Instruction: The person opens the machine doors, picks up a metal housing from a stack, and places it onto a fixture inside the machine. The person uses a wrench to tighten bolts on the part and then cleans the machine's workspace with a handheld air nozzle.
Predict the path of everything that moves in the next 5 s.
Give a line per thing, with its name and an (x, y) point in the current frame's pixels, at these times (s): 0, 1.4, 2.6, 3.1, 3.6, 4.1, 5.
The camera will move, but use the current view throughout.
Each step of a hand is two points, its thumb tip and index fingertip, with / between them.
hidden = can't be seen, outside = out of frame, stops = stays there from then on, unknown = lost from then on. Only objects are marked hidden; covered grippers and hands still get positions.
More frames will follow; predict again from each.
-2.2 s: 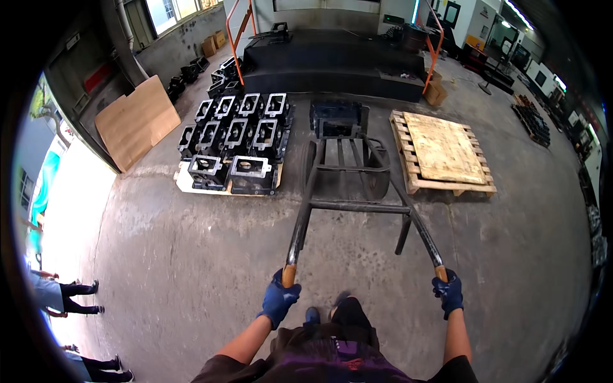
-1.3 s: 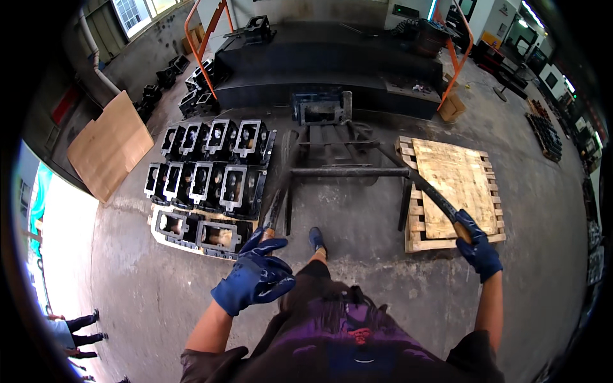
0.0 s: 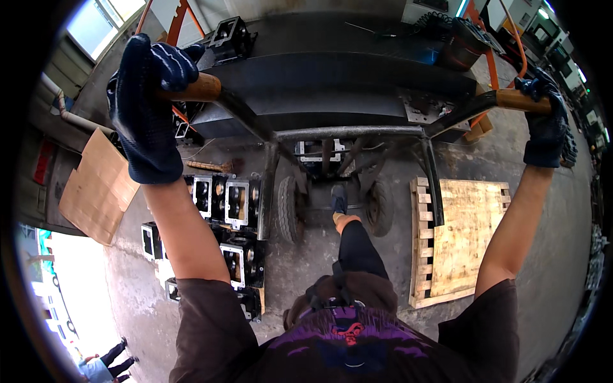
two-wheeled steel hand truck: (340, 158) (354, 155) stops
dark blue metal housing: (320, 153) (345, 178) stops
left hand: (131, 47)/(157, 80) (369, 172)/(356, 157) (416, 157)/(405, 161) (386, 73)/(379, 79) outside outside outside
right hand: (556, 92)/(534, 68) (425, 326)/(421, 325) (447, 127)/(447, 131) (403, 59)/(401, 63) outside outside outside

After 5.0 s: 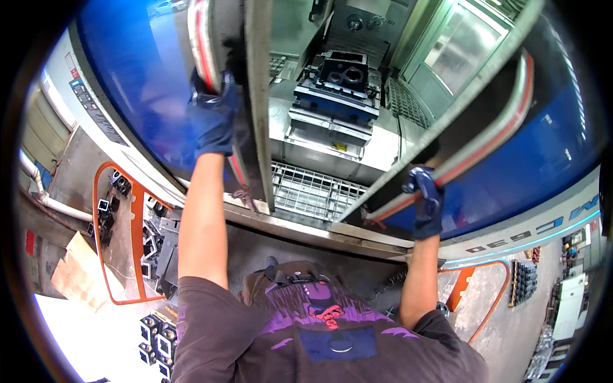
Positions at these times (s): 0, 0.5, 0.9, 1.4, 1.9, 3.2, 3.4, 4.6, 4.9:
sliding machine door with blue window: (163, 91) (131, 69) (118, 84) (98, 90) (122, 114) hidden hidden hidden hidden
sliding machine door with blue window: (493, 158) (508, 215) (523, 226) (514, 247) hidden hidden hidden hidden hidden
left hand: (227, 73)/(206, 68) (131, 85)/(126, 87) (106, 89)/(106, 92) (90, 95)/(89, 99) (201, 284)/(210, 296) (304, 379)/(312, 377) outside outside outside
right hand: (420, 174)/(417, 173) (488, 201)/(489, 201) (506, 219)/(502, 221) (513, 230)/(516, 235) (340, 201)/(340, 201) (223, 279)/(231, 280) (194, 319)/(197, 318) (241, 329)/(244, 330) (236, 354)/(236, 354)

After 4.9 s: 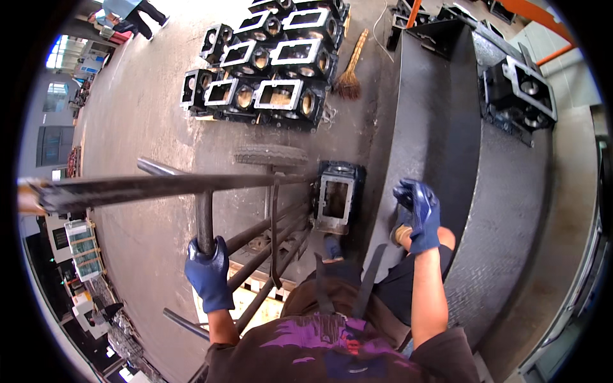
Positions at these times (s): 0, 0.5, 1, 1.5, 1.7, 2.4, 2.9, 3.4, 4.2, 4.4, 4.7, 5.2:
two-wheeled steel hand truck: (254, 230) (252, 240) (239, 219) (235, 232) (239, 204) stops
dark blue metal housing: (338, 195) (338, 195) (338, 195) (338, 195) (338, 195) (325, 192) (330, 192) (339, 194) (336, 188) (336, 183) (360, 202) (524, 229)
left hand: (217, 237)/(205, 238) (215, 235)/(204, 234) (182, 227)/(174, 225) (223, 215)/(207, 203) (309, 190)/(306, 182) (333, 166)/(326, 169) (332, 164)/(325, 168) (333, 169)/(327, 175) (323, 168)/(318, 173) (308, 168)/(305, 172) (287, 160)/(297, 163) (493, 113)/(474, 120)
right hand: (415, 186)/(406, 182) (181, 189)/(183, 173) (157, 186)/(164, 174) (360, 220)/(352, 223) (350, 232)/(340, 235) (333, 226)/(326, 223) (347, 221)/(342, 219) (359, 227)/(355, 226) (365, 226)/(360, 229) (372, 221)/(365, 227) (404, 234)/(402, 241) (532, 285)/(518, 282)

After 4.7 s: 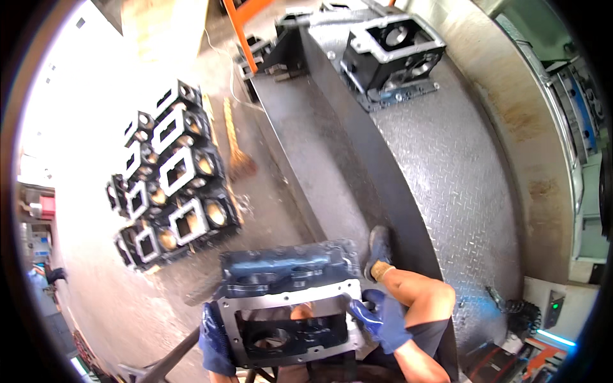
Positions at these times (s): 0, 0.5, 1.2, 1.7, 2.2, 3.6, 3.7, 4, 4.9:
dark blue metal housing: (290, 306) (444, 290) hidden hidden hidden (525, 79) (526, 79) (524, 74) (526, 73)
left hand: (207, 309)/(218, 302) (246, 283)/(264, 260) unknown
right hand: (354, 302)/(361, 302) (526, 292)/(508, 283) unknown

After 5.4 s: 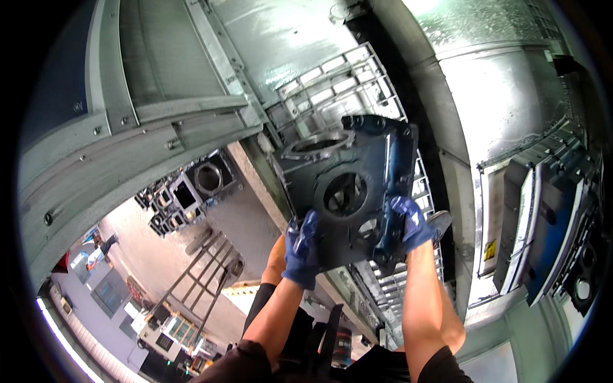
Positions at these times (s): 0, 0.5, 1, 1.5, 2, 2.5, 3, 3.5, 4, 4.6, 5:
dark blue metal housing: (350, 193) (357, 187) (354, 175) (361, 171) stops
silver combination wrench: hidden hidden hidden hidden hidden hidden hidden hidden hidden (162, 144) (93, 185)
left hand: (311, 214)/(315, 209) (308, 177)/(322, 178) (296, 174)/(303, 177) (214, 218)/(217, 224) (346, 98)/(325, 115) (250, 218)/(243, 220) (221, 290)/(220, 278) (182, 189)/(192, 176) (145, 148)/(157, 141) (168, 161)/(175, 158) (96, 196)/(102, 196)
right hand: (395, 198)/(389, 198) (393, 196)/(401, 181) (382, 187)/(399, 173) (394, 351)/(392, 350) (249, 318)/(251, 316) (295, 374)/(298, 369) (321, 353)/(321, 349) (327, 350)/(328, 344) (314, 358)/(312, 353) (334, 366)/(329, 360) (319, 355)/(321, 351)

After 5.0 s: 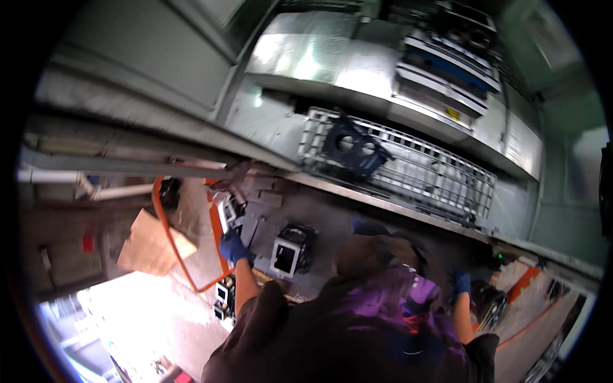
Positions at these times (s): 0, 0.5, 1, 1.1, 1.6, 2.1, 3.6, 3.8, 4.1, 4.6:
silver combination wrench: (228, 222) (318, 228) (373, 159) (389, 156) (496, 120) (482, 104) (443, 99) (451, 64) (452, 53) (463, 53)
left hand: (234, 225)/(234, 233) (320, 240)/(315, 246) (366, 175)/(357, 183) (384, 169)/(375, 176) (499, 126)/(489, 128) (459, 107)/(460, 115) (446, 90)/(435, 84) (463, 79)/(449, 69) (462, 81)/(461, 74) (468, 72)/(461, 72)
right hand: (453, 271)/(452, 269) (462, 295)/(457, 293) (456, 279)/(453, 277) (473, 253)/(469, 251) (489, 118)/(479, 116) (480, 104)/(475, 105) (455, 118)/(451, 117) (453, 85)/(448, 81) (454, 60)/(448, 56) (467, 52)/(462, 51)

